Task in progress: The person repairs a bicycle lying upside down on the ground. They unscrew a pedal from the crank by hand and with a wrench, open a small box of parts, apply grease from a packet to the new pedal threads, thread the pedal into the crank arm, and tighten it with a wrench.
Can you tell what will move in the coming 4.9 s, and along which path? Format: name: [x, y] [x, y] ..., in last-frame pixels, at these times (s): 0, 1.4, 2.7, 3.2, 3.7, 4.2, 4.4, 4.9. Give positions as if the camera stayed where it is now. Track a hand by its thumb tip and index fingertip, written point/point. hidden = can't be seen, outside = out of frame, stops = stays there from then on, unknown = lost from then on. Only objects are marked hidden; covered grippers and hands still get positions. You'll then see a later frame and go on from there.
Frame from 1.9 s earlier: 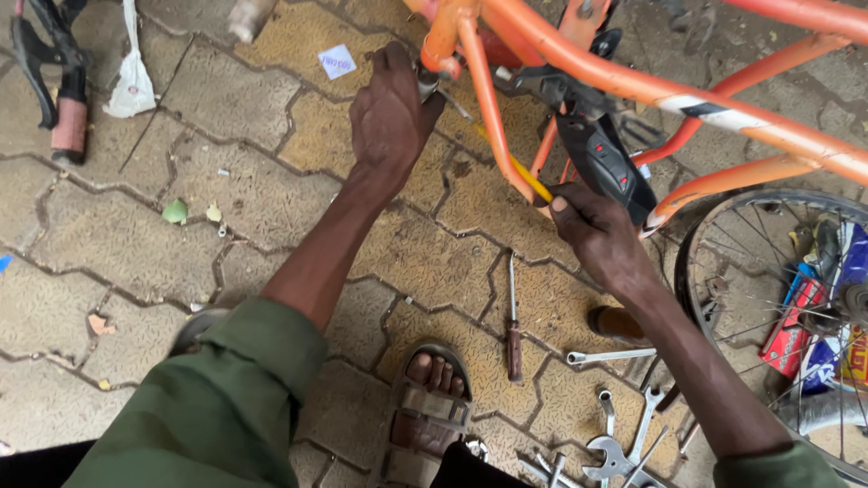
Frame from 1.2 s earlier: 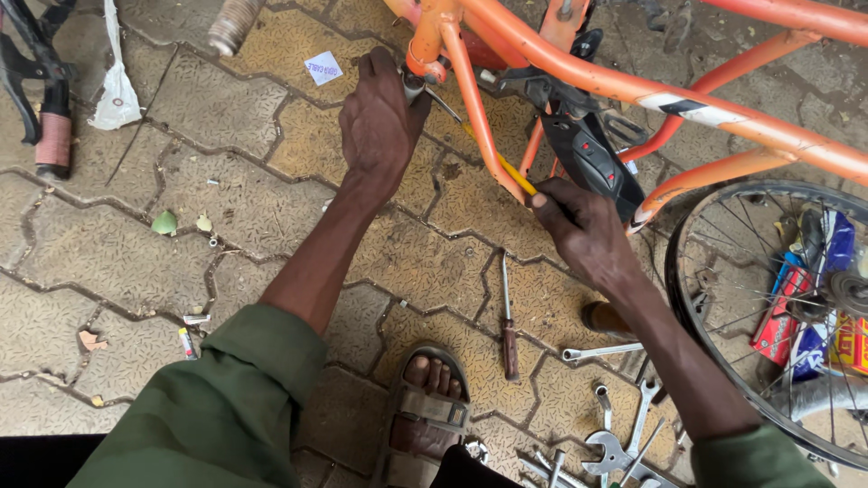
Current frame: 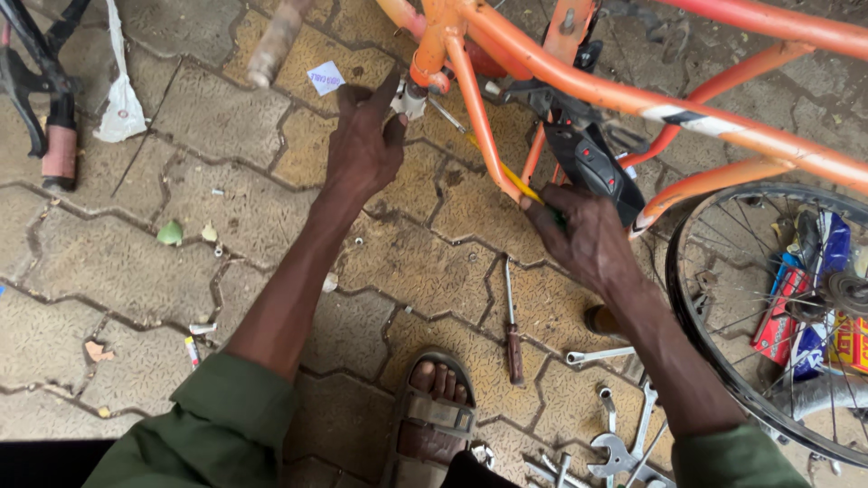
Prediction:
yellow screwdriver with green handle: [515, 180] [513, 175] [541, 192] [467, 293] [459, 282] stops
silver double ring spanner: hidden [357, 66] [397, 58] [385, 60] [319, 178] [382, 286] stops
left hand: [402, 118]/[394, 66] [361, 78]/[360, 56] [403, 73]/[400, 77] [394, 79]/[387, 90] [382, 78]/[371, 123] [371, 115]/[379, 89] [381, 105]/[387, 79] [396, 87]/[391, 86]
right hand: [529, 207]/[535, 215] [530, 204]/[538, 212] [557, 239]/[567, 256] [472, 343]/[481, 328] [432, 145]/[426, 136] [431, 104]/[438, 80] [440, 98]/[437, 93] [442, 100]/[439, 90]

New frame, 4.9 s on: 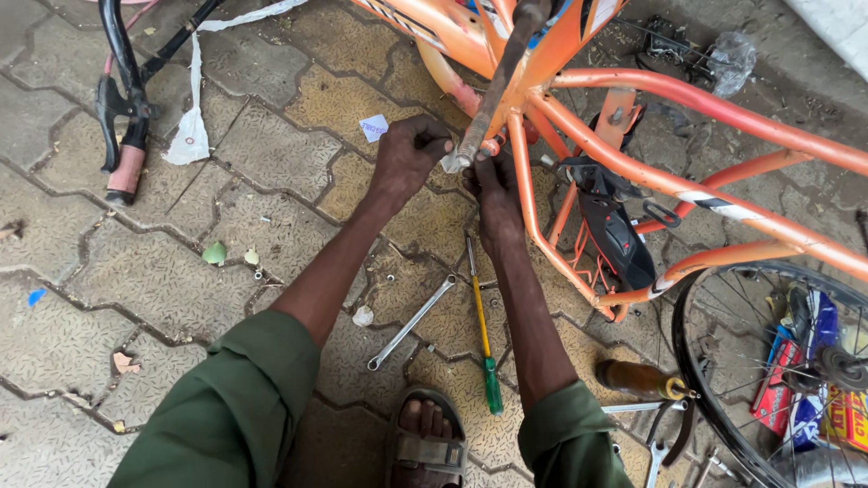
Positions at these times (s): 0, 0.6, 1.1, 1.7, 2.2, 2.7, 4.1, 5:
left hand: [447, 145]/[442, 143] [452, 129]/[442, 133] [457, 126]/[443, 124] [447, 147]/[445, 138] [445, 152]/[436, 141] stops

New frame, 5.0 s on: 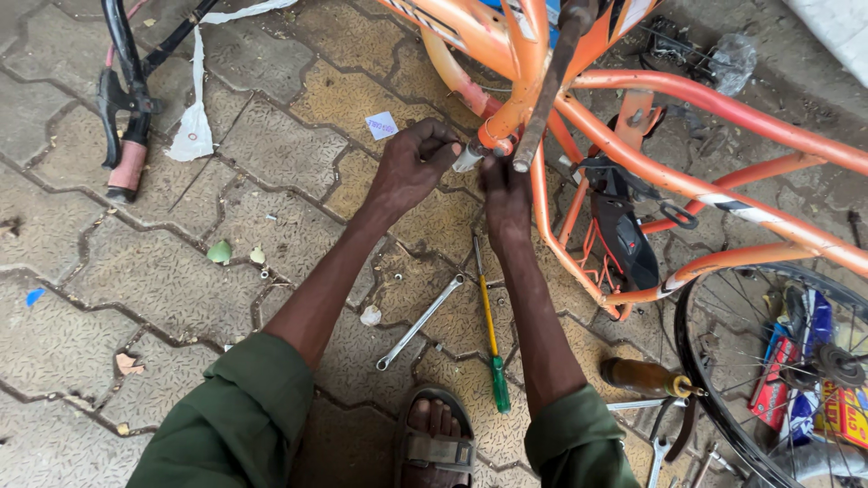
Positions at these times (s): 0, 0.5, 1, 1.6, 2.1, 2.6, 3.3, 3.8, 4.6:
right hand: [487, 159]/[485, 161] [503, 162]/[495, 160] [491, 167]/[488, 159] [499, 162]/[497, 152] [508, 149]/[491, 152] [498, 158]/[486, 169] [496, 166]/[508, 154] [497, 169]/[502, 156] [495, 195]/[499, 188]

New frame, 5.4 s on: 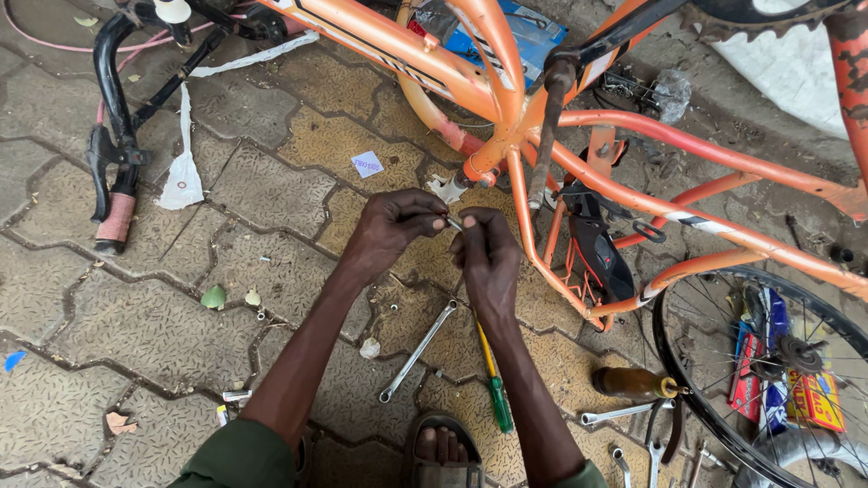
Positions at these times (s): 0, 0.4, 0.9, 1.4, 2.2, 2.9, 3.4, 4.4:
small metal bolt: [454, 224] [461, 227] [473, 232] hidden hidden [459, 338] stops
crank arm with bare pedal spindle: [548, 136] [548, 136] [548, 136] [548, 142] outside [497, 135] [518, 107] [518, 107]
left hand: [440, 224]/[442, 212] [452, 218]/[441, 192] [433, 227]/[418, 191] [576, 97]/[578, 138] outside [503, 65]/[502, 88] [466, 209]/[448, 174] [460, 189]/[453, 186]
right hand: [468, 221]/[461, 221] [474, 223]/[472, 222] [487, 233]/[486, 234] [460, 313]/[458, 308] [475, 389]/[471, 385] [518, 370]/[518, 360] [492, 378]/[512, 361] outside

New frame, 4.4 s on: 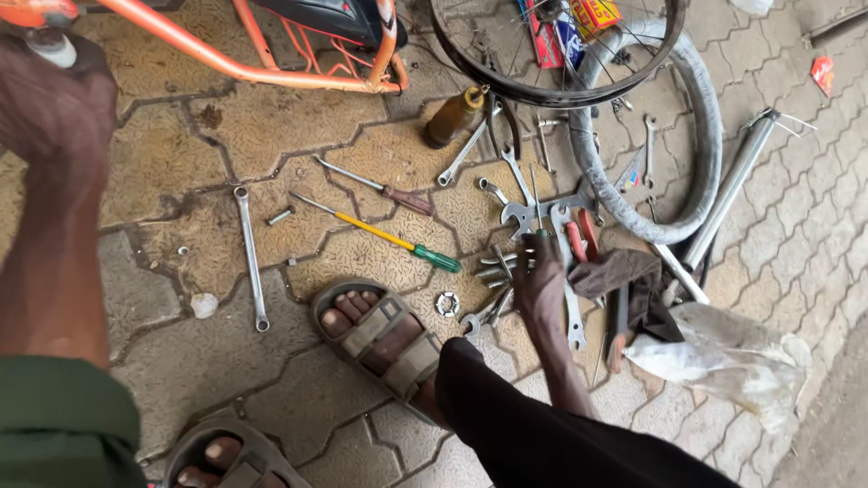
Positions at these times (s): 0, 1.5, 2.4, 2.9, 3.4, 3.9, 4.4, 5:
large dark open-end wrench: [553, 209] [192, 132] [153, 75] [150, 64] [189, 56] [209, 99] [232, 168] [401, 236]
orange bicycle frame: [271, 70] [271, 70] [271, 70] [271, 70] [271, 70] [271, 70] [271, 70] outside
left hand: [93, 53]/[80, 54] outside/[42, 76] outside/[40, 92] outside/[42, 97] outside outside outside [62, 65]/[44, 47]
right hand: [518, 246]/[524, 238] [254, 193]/[253, 174] [183, 143]/[186, 122] [154, 143]/[165, 129] [177, 126]/[167, 99] [207, 153]/[211, 141] [240, 201]/[248, 190] [396, 265]/[410, 266]

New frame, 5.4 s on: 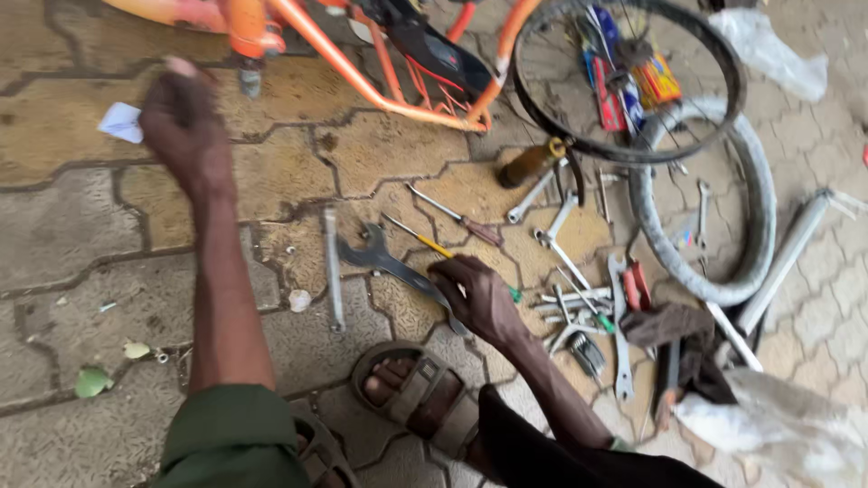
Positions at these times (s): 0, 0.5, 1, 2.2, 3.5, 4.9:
long flat steel spanner: [620, 328] [634, 298] hidden hidden hidden hidden
right hand: [439, 281]/[436, 272] [614, 296]/[611, 286] [613, 275]/[640, 261] unknown

